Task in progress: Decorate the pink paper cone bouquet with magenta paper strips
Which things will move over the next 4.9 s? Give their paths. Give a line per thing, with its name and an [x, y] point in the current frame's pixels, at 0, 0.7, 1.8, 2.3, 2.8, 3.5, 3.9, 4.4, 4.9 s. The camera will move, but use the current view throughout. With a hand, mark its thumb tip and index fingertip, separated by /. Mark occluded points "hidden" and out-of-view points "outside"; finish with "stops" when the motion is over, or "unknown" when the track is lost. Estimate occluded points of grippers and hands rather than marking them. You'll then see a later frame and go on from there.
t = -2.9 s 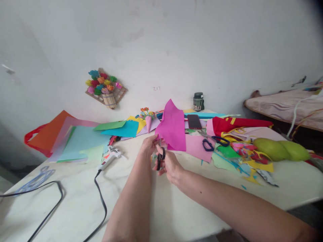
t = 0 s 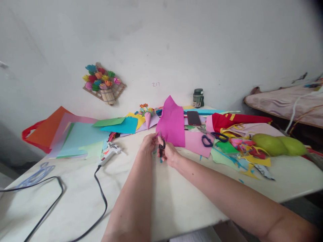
small black-handled scissors: [161, 145] [161, 146] [161, 145] [163, 139] [162, 145] [163, 143] [163, 144] [162, 138] [163, 138]
right hand: [158, 136]/[158, 144] [157, 137]/[158, 146] [158, 135]/[159, 145] [161, 132]/[160, 141] [159, 135]/[158, 143] [155, 136]/[160, 134] [154, 137]/[160, 133] [162, 130]/[157, 141] [163, 129]/[158, 139]

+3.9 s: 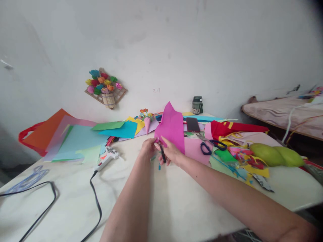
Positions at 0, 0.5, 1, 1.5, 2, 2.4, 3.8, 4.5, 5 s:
small black-handled scissors: [162, 151] [161, 144] [162, 145] [162, 146] [162, 149] [162, 146] [163, 145] [163, 141] [164, 142]
right hand: [153, 143]/[159, 139] [162, 136]/[156, 147] [162, 135]/[157, 145] [162, 136]/[157, 145] [160, 138]/[157, 146] [162, 137]/[157, 145] [163, 135]/[159, 145] [163, 133]/[157, 141] [164, 133]/[160, 143]

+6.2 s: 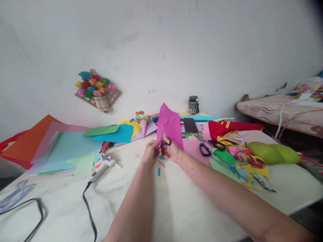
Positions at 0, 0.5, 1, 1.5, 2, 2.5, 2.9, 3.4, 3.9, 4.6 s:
left hand: [161, 141]/[158, 146] [161, 141]/[158, 146] [161, 142]/[158, 147] [162, 142]/[158, 147] [162, 142]/[159, 147] [163, 134]/[161, 140] stops

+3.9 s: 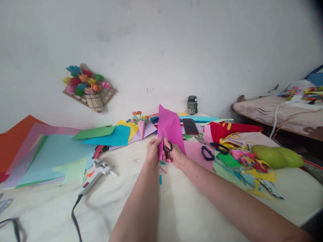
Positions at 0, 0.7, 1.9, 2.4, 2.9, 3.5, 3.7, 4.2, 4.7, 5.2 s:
right hand: [164, 138]/[163, 149] [164, 137]/[163, 148] [163, 137]/[162, 140] [165, 134]/[162, 145] [163, 136]/[162, 145] [163, 137]/[163, 145] [163, 138]/[164, 146] [163, 134]/[162, 144] stops

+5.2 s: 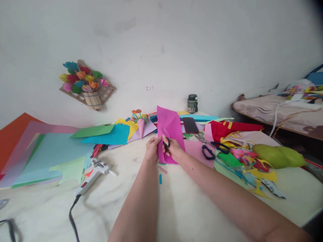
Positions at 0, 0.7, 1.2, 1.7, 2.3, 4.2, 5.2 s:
left hand: [162, 137]/[159, 142] [163, 138]/[159, 142] [162, 137]/[160, 141] [164, 138]/[160, 142] [165, 139]/[160, 142] [165, 133]/[162, 136] [165, 133]/[163, 136]

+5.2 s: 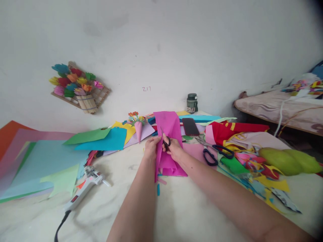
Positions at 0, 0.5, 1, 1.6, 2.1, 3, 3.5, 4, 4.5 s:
small black-handled scissors: [166, 143] [163, 141] [165, 143] [168, 137] [168, 138] [167, 139] [167, 137] [167, 138] [167, 134]
right hand: [163, 133]/[164, 142] [156, 141]/[166, 139] [158, 138]/[163, 134] [167, 128]/[164, 139] [168, 127]/[165, 138] [163, 130]/[164, 137] [165, 128]/[164, 138] [164, 128]/[165, 137] [164, 125]/[163, 134]

